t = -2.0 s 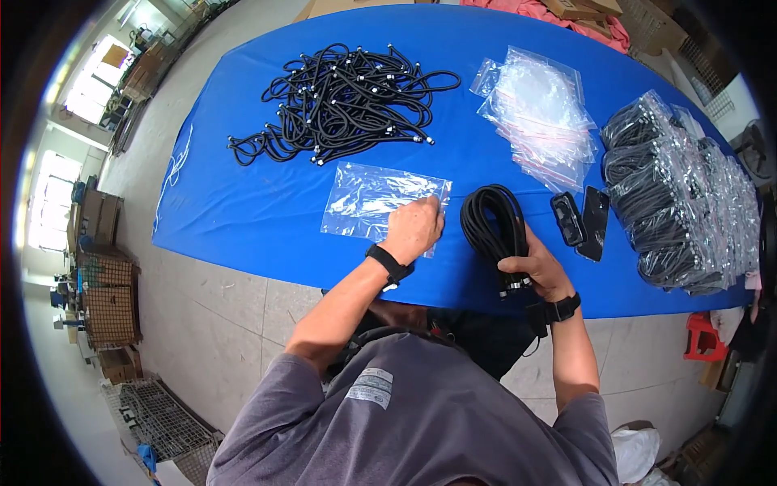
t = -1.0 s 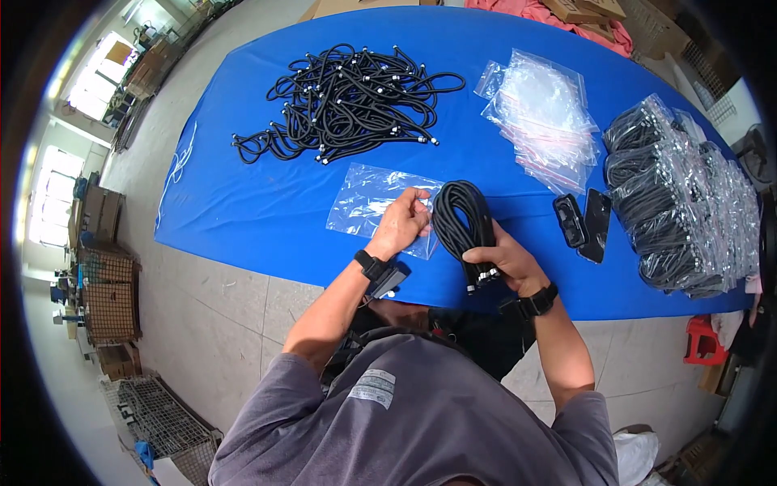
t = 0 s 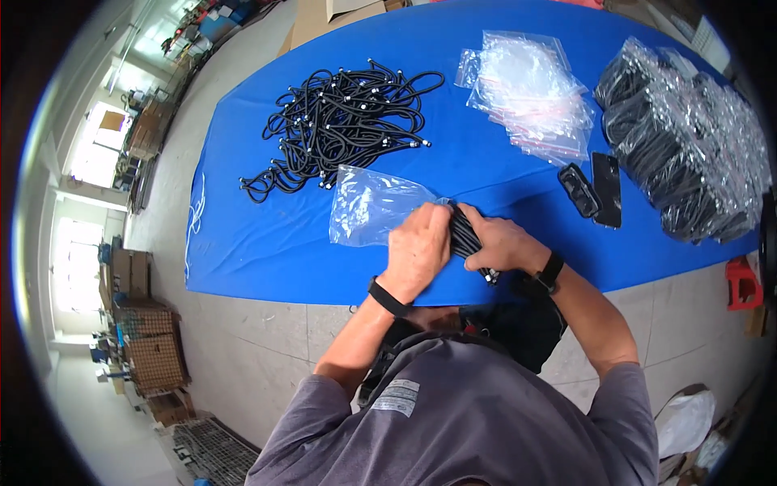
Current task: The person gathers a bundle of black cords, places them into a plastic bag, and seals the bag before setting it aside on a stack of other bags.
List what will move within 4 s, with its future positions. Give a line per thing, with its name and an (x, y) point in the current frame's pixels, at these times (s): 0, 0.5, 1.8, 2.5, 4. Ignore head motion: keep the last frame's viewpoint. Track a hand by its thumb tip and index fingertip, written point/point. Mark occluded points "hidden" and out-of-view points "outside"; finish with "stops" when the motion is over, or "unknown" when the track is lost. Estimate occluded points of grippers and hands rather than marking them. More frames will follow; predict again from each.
clear zip plastic bag: (379, 207) (393, 190) (441, 211) (446, 224) (432, 177)
bundle of black cords: (463, 236) (449, 227) (443, 216) (449, 233) (432, 180)
left hand: (440, 225)/(443, 214) (435, 260)/(428, 252) (415, 214)/(414, 218) (390, 204)/(401, 186) (394, 199)/(370, 199)
right hand: (471, 266)/(466, 201) (463, 260)/(457, 204) (472, 181)/(484, 184) (489, 167)/(483, 159) (480, 160)/(489, 155)

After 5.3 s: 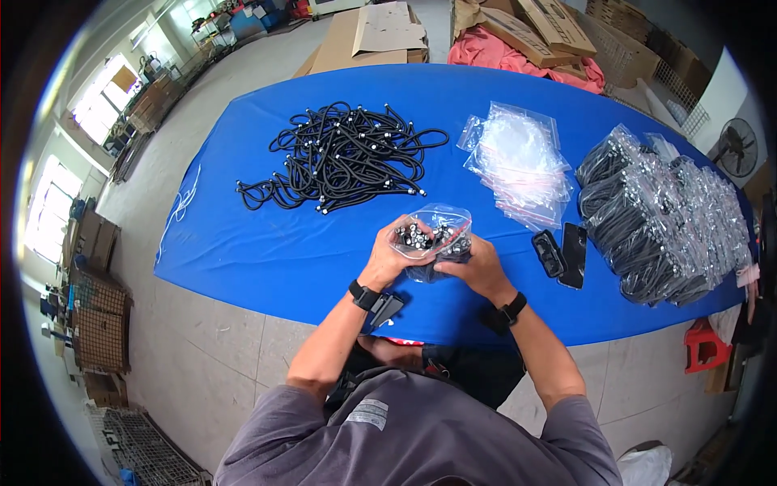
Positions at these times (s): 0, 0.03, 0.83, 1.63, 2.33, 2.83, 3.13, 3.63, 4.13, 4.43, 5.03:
clear zip plastic bag: (432, 242) (432, 242) (433, 257) (434, 249) (436, 248) (433, 248) (428, 246) (422, 233) (420, 230) (442, 234) (471, 221)
bundle of black cords: (432, 245) (432, 245) (433, 260) (433, 254) (435, 256) (433, 255) (429, 254) (423, 243) (421, 235) (438, 240) (467, 228)
left hand: (434, 261)/(427, 221) (432, 263)/(426, 222) (424, 253)/(428, 233) (404, 233)/(409, 220) (397, 217)/(400, 216) (386, 223)/(389, 222) (380, 221)/(382, 222) (372, 209)/(374, 210) (371, 212)/(375, 210) (389, 210)/(392, 216) (439, 179)/(439, 171)
right hand: (439, 273)/(445, 232) (440, 274)/(446, 233) (452, 250)/(448, 232) (457, 225)/(452, 221) (454, 204)/(450, 207) (452, 205)/(448, 208) (452, 203)/(446, 208) (441, 191)/(439, 199) (447, 206)/(442, 206) (461, 208)/(457, 197) (475, 239)/(480, 208)

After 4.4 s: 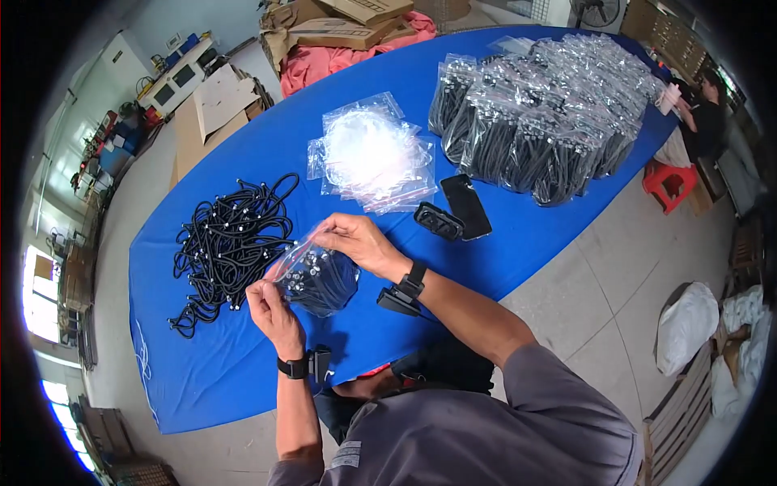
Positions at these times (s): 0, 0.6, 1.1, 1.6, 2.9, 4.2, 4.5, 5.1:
clear zip plastic bag: (318, 275) (327, 253) (421, 67) (435, 89) (425, 92) stops
bundle of black cords: (321, 281) (330, 260) (420, 72) (432, 94) (423, 96) stops
clear zip plastic bag: hidden hidden hidden hidden (368, 151) (308, 319) (303, 318) (300, 321)
left hand: (265, 283)/(273, 285) (278, 236)/(278, 226) (319, 284)/(303, 255) (312, 298)/(307, 268) (322, 343)/(322, 325) (277, 338)/(268, 327) (272, 343)/(264, 331) (325, 316)/(312, 316)
right hand: (317, 244)/(311, 235) (342, 263)/(333, 231) (420, 69)/(431, 66) (437, 79)/(449, 90) (371, 176)/(381, 162) (324, 280)/(326, 273) (323, 285)/(328, 286) (316, 289)/(328, 290)

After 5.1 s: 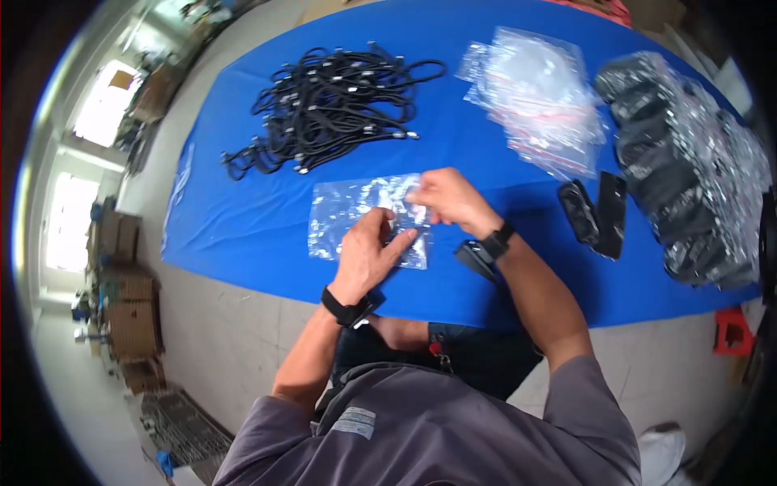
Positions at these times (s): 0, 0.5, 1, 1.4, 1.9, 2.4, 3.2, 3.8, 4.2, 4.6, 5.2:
clear zip plastic bag: (367, 221) (362, 218) (352, 231) (370, 232) (361, 237) (313, 243) (368, 261) (392, 256) stops
bundle of black cords: hidden hidden hidden hidden hidden hidden hidden hidden (312, 144) (300, 141) (339, 122)
left hand: (399, 233)/(384, 224) (388, 214)/(381, 220) (370, 219)/(370, 224) (399, 247)/(387, 218) (400, 276)/(378, 221) (338, 264)/(314, 211) (383, 288)/(372, 233) (318, 165)/(318, 138) (317, 154)/(315, 137) (305, 126)/(287, 129) (317, 112)/(316, 91)
right hand: (407, 197)/(418, 205) (402, 206)/(412, 207) (409, 211)/(410, 204) (407, 207)/(412, 189) (415, 197)/(407, 188) (414, 193)/(413, 173) (427, 167)/(423, 162) (445, 152)/(438, 151) (445, 153)/(438, 152) (443, 154)/(438, 153) (440, 153)/(442, 130)

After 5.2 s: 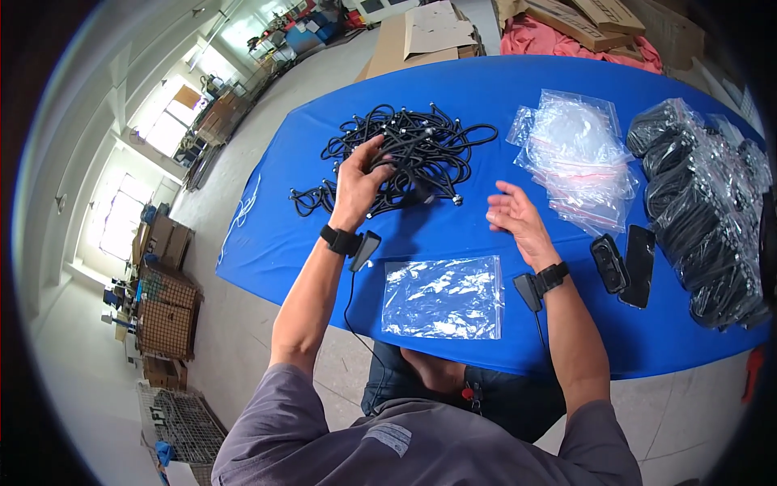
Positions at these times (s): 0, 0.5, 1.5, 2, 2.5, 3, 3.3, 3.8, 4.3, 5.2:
bundle of black cords: (407, 176) (481, 206) (487, 197) (501, 205) (498, 204) (503, 200) (501, 199) (502, 200) (497, 200) (487, 208)
left hand: (389, 165)/(388, 146) (467, 175)/(466, 163) (489, 222)/(486, 204) (483, 200)/(493, 169) (487, 202)/(482, 168) (407, 197)/(404, 192) (395, 198)/(392, 192) (401, 175)/(403, 172) (396, 199)/(389, 194) (464, 175)/(463, 148)
right hand: (492, 210)/(494, 190) (481, 220)/(477, 208) (494, 203)/(487, 200) (486, 218)/(481, 217) (498, 207)/(489, 210) (502, 200)/(496, 209) (499, 200)/(493, 209) (500, 200)/(495, 209) (497, 201)/(492, 208) (488, 208)/(484, 216)

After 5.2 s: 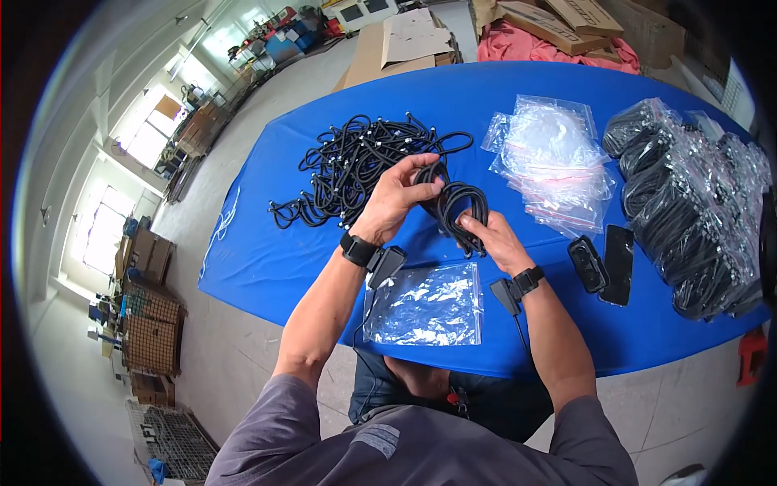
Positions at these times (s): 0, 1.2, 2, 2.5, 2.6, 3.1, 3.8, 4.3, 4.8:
bundle of black cords: (463, 215) (498, 206) (498, 197) (498, 202) (497, 203) (486, 205) (472, 214) (480, 216) (497, 206)
left hand: (437, 184)/(436, 157) (482, 208)/(484, 162) (488, 206)/(470, 167) (409, 211)/(397, 205) (405, 215)/(397, 208) (403, 203)/(396, 187) (450, 197)/(445, 169) (465, 195)/(462, 171) (495, 218)/(474, 178)
right hand: (463, 215)/(459, 223) (480, 207)/(479, 197) (491, 203)/(487, 199) (488, 204)/(486, 205) (486, 204)/(485, 206) (480, 209)/(480, 210) (473, 217)/(470, 215) (496, 195)/(479, 197) (493, 206)/(488, 199)

